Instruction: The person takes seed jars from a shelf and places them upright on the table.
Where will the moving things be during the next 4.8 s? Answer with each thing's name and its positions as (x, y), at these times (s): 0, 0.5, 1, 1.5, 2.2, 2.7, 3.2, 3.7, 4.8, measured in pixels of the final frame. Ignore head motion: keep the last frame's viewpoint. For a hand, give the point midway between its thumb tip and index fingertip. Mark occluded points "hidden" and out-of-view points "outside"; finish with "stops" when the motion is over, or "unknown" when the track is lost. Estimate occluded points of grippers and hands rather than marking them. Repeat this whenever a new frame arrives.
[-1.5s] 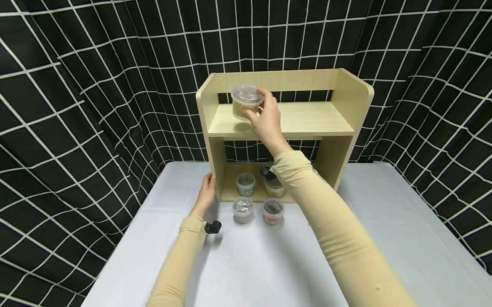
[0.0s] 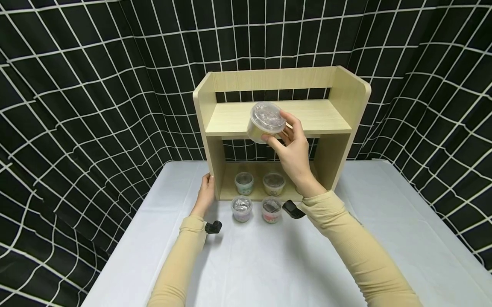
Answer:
wide clear seed jar with yellow label: (266, 123) (279, 140) (286, 156) (295, 183) (303, 198) (304, 203) (302, 206) (302, 208) (303, 210)
right hand: (277, 124) (289, 142) (297, 158) (304, 184) (312, 199) (312, 204) (310, 206) (310, 208) (313, 214)

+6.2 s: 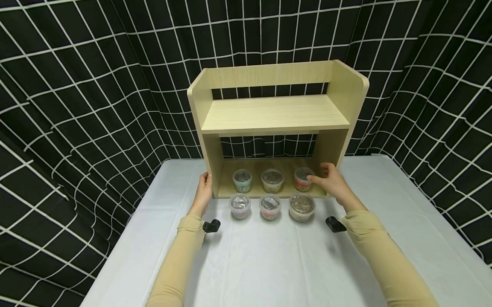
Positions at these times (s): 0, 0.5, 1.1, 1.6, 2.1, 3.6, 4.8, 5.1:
right hand: (321, 170) (316, 167) (315, 169) (314, 172) (314, 175) (312, 177) (310, 170) (305, 169)

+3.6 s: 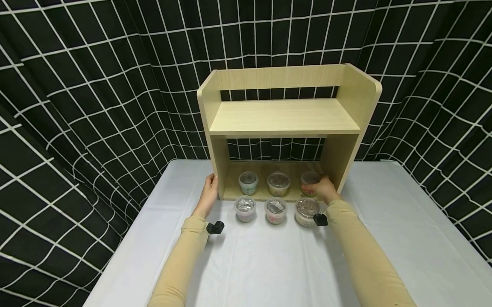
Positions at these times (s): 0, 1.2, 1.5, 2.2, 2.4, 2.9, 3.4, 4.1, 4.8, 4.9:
small clear seed jar with red label: (311, 183) (312, 175) (306, 174) (290, 177) (286, 181) (275, 192) (262, 205) (251, 222) (245, 231) (245, 231)
right hand: (320, 181) (317, 174) (312, 173) (296, 175) (293, 178) (281, 190) (267, 203) (256, 221) (250, 230) (249, 230)

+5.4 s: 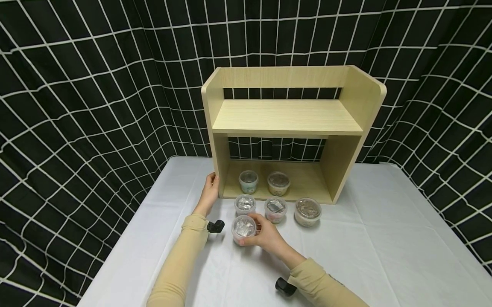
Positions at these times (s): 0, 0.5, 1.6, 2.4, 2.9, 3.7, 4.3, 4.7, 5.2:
right hand: (248, 229) (249, 228) (249, 228) (255, 233) (265, 227) (279, 195) (283, 183) (285, 180) (286, 179)

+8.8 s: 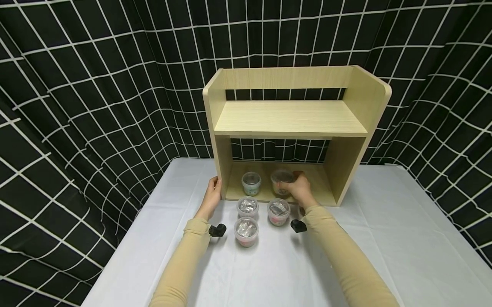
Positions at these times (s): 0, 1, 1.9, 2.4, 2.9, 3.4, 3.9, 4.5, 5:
wide clear seed jar with pale yellow label: (282, 182) (284, 180) (287, 194) (289, 203) (287, 218) (284, 225) (282, 233) (281, 235) (280, 236)
right hand: (291, 179) (295, 177) (300, 192) (303, 202) (300, 216) (296, 224) (294, 230) (292, 233) (291, 235)

